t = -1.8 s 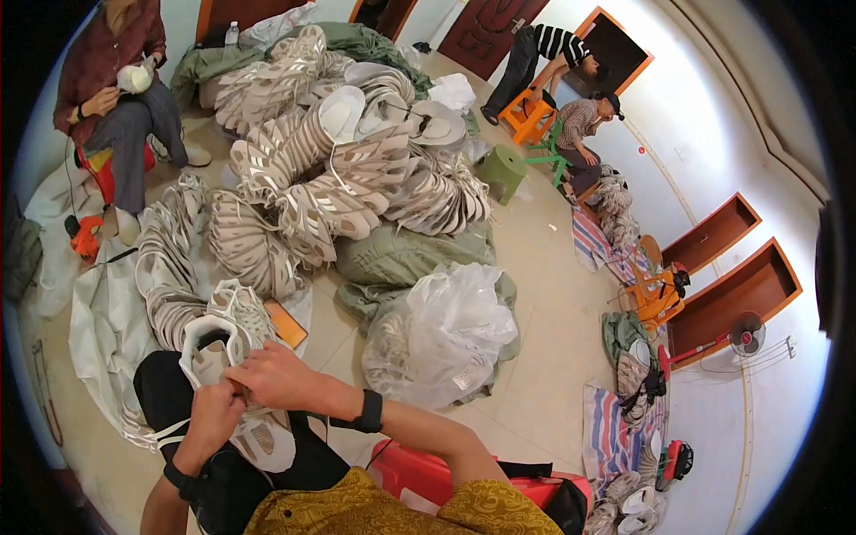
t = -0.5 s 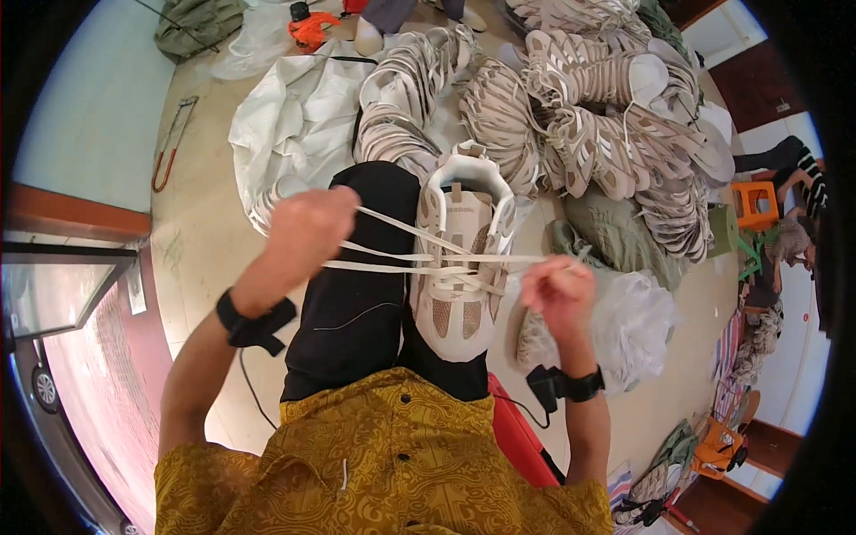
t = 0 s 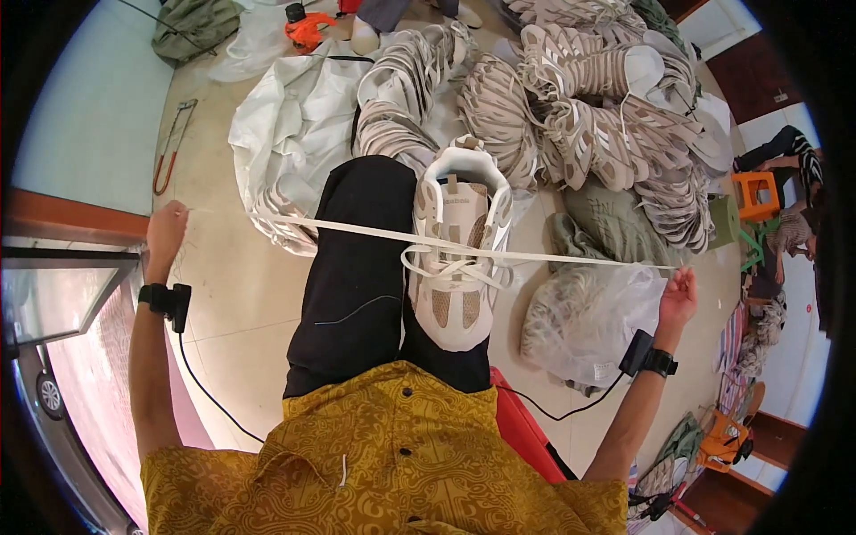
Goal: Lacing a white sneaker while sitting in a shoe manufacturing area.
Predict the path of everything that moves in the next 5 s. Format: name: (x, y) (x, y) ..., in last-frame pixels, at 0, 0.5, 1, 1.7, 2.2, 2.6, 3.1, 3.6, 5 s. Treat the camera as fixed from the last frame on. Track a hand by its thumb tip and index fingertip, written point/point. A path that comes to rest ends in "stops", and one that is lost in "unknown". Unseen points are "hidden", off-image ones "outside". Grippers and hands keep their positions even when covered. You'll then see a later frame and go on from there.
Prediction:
left hand: (183, 209)/(181, 209) (429, 285)/(431, 269) (431, 267)/(430, 264) (426, 254)/(431, 246) (423, 252)/(433, 246) (426, 242)/(434, 235) (418, 242)/(430, 231) (413, 234)/(423, 224) (427, 247)/(434, 224)
right hand: (690, 275)/(686, 265) (523, 262)/(521, 228) (480, 255)/(471, 242) (481, 248)/(471, 235) (513, 250)/(504, 235) (533, 254)/(527, 237) (562, 254)/(560, 237) (534, 271)/(530, 260) (489, 292)/(493, 283)

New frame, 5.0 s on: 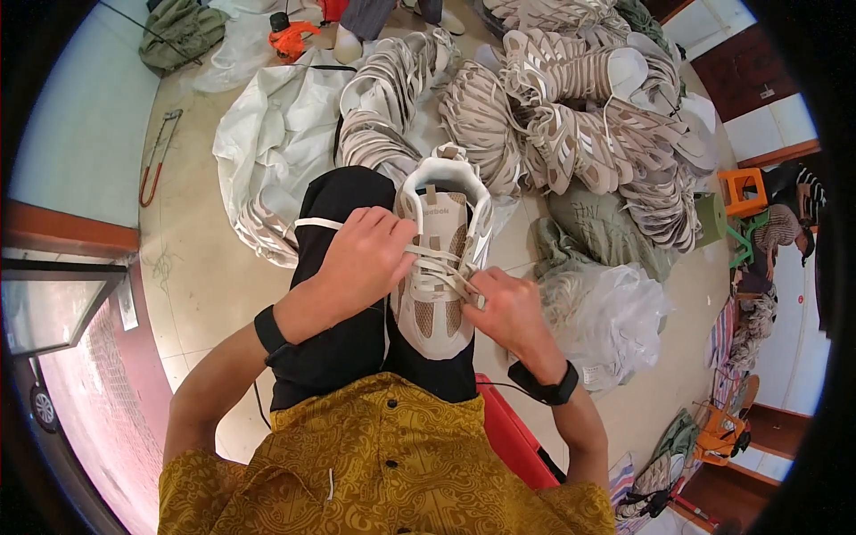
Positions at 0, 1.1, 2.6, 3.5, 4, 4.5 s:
flat cream shoelace: (437, 263) (468, 259) (434, 255) (437, 261) (434, 258) (439, 254)
left hand: (406, 258)/(412, 234) (457, 273)/(451, 265) (259, 199)/(256, 199) (218, 174)/(215, 170) (174, 151)/(172, 146) (222, 184)/(226, 177)
right hand: (471, 300)/(475, 291) (472, 272)/(477, 260) (480, 239)/(484, 239) (493, 265)/(500, 265) (499, 258)/(504, 252) (506, 251)/(507, 238)

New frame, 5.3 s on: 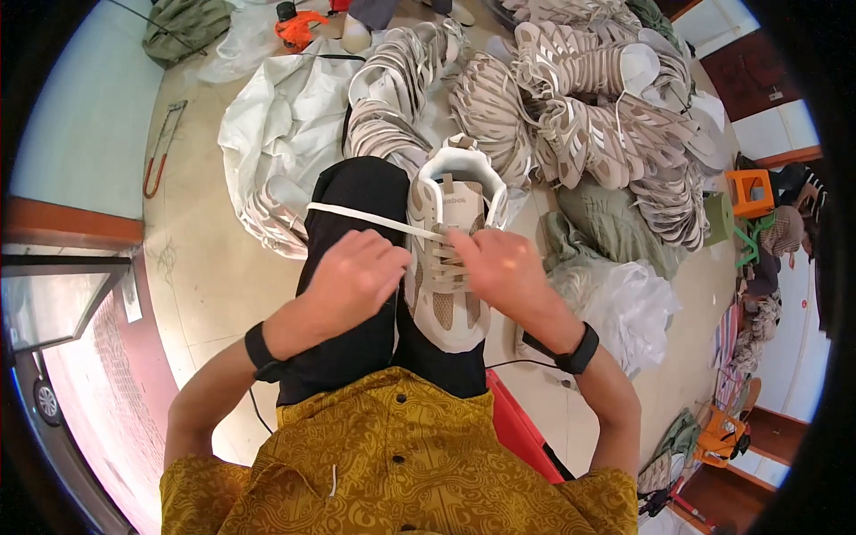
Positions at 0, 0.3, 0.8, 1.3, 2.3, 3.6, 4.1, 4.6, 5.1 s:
flat cream shoelace: (441, 243) (449, 250) (454, 252) (456, 249) (457, 250) (457, 251) (458, 256) (453, 248) (456, 246)
left hand: (394, 272)/(403, 262) (407, 289)/(424, 269) (410, 291)/(427, 267) (405, 247)/(415, 227) (394, 230)/(393, 223) (349, 198)/(358, 186) (377, 187)/(394, 186) (259, 173)/(275, 154) (244, 186)/(256, 167)
right hand: (477, 256)/(454, 234) (483, 268)/(459, 250) (487, 260)/(469, 238) (487, 261)/(471, 232) (494, 256)/(458, 225) (525, 260)/(526, 250) (514, 295)/(516, 285) (533, 244)/(529, 246) (529, 225)/(528, 225)

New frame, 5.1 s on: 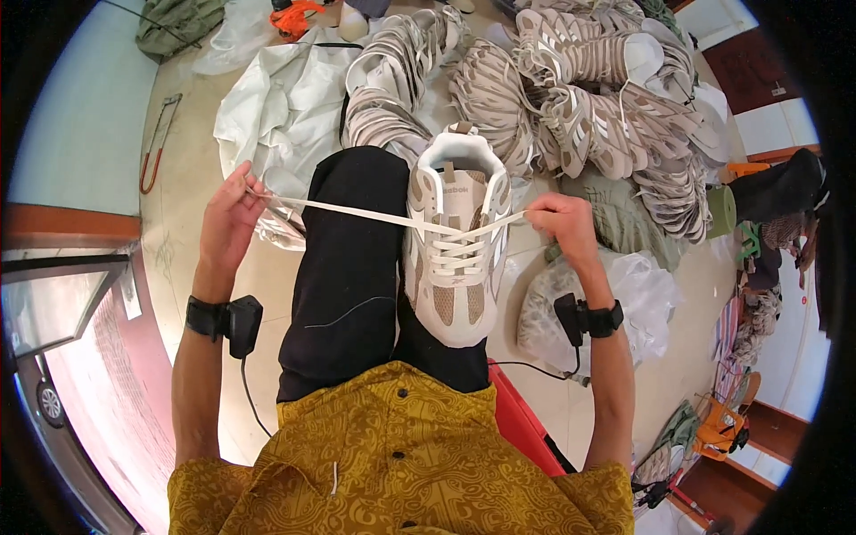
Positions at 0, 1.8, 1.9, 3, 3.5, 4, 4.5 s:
flat cream shoelace: (456, 238) (474, 265) (474, 265) (474, 265) (460, 261) (460, 253) (464, 253)
white and beige sneaker: (455, 242) (460, 256) (466, 258) (450, 252) stops
left hand: (238, 182)/(250, 162) (442, 357)/(468, 335) (451, 359)/(476, 336) (395, 280)/(406, 261) (381, 212)/(398, 211) (283, 178)/(304, 178) (147, 195)/(160, 187)
right hand: (530, 217)/(529, 216) (505, 435)/(512, 426) (530, 488)/(552, 508) unknown

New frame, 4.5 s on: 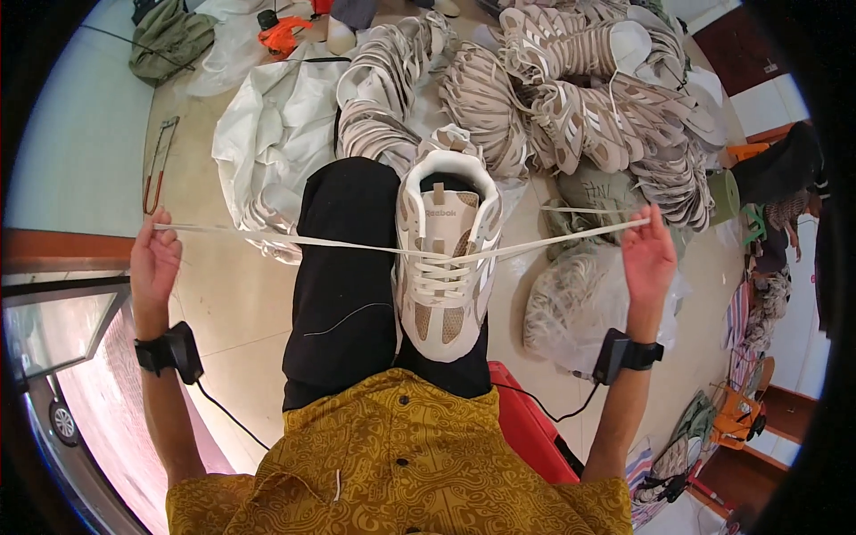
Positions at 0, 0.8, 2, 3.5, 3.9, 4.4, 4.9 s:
flat cream shoelace: (443, 259) (424, 268) (432, 273) (421, 272) (407, 269) (413, 275) (433, 292)
left hand: (149, 218)/(160, 209) (115, 250)/(120, 243) (96, 283)/(98, 283) (397, 241)/(402, 232) (404, 253)/(403, 249) (400, 262)/(402, 255) (407, 270)/(409, 257)
right hand: (663, 233)/(652, 204) (719, 273)/(715, 256) (732, 298)/(732, 287) (466, 253)/(458, 245) (441, 270)/(432, 260) (443, 275)/(435, 273) (452, 284)/(444, 281)

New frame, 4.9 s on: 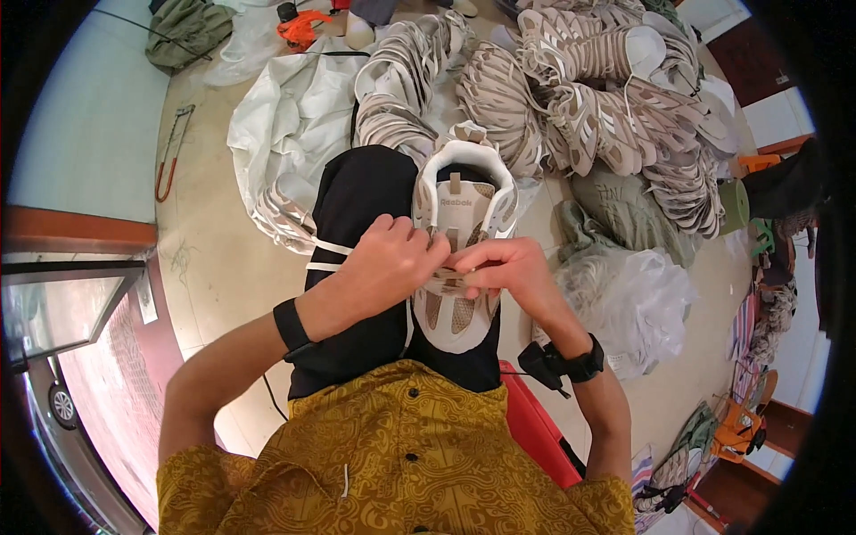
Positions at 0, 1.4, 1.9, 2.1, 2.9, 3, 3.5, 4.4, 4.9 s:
flat cream shoelace: (451, 276) (439, 262) (449, 261) (449, 268) (467, 273) (463, 278) (456, 272) (448, 270) (464, 256)
white and beige sneaker: (459, 249) (425, 243) (431, 246) (436, 251) (456, 248) (455, 250) (449, 252) (450, 252) (466, 252)
left hand: (423, 258)/(425, 245) (405, 246)/(404, 244) (434, 245)/(427, 243) (447, 239)/(438, 238) (466, 246)/(468, 242) (464, 249)/(466, 243) (442, 245)/(458, 247) (442, 240)/(446, 235) (433, 241)/(436, 247)
right hand: (468, 274)/(459, 271) (465, 254)/(467, 242) (463, 255)/(465, 246) (471, 253)/(472, 244) (491, 260)/(497, 258) (480, 264)/(488, 265) (474, 249)/(480, 214) (468, 238)/(465, 221) (493, 253)/(485, 222)

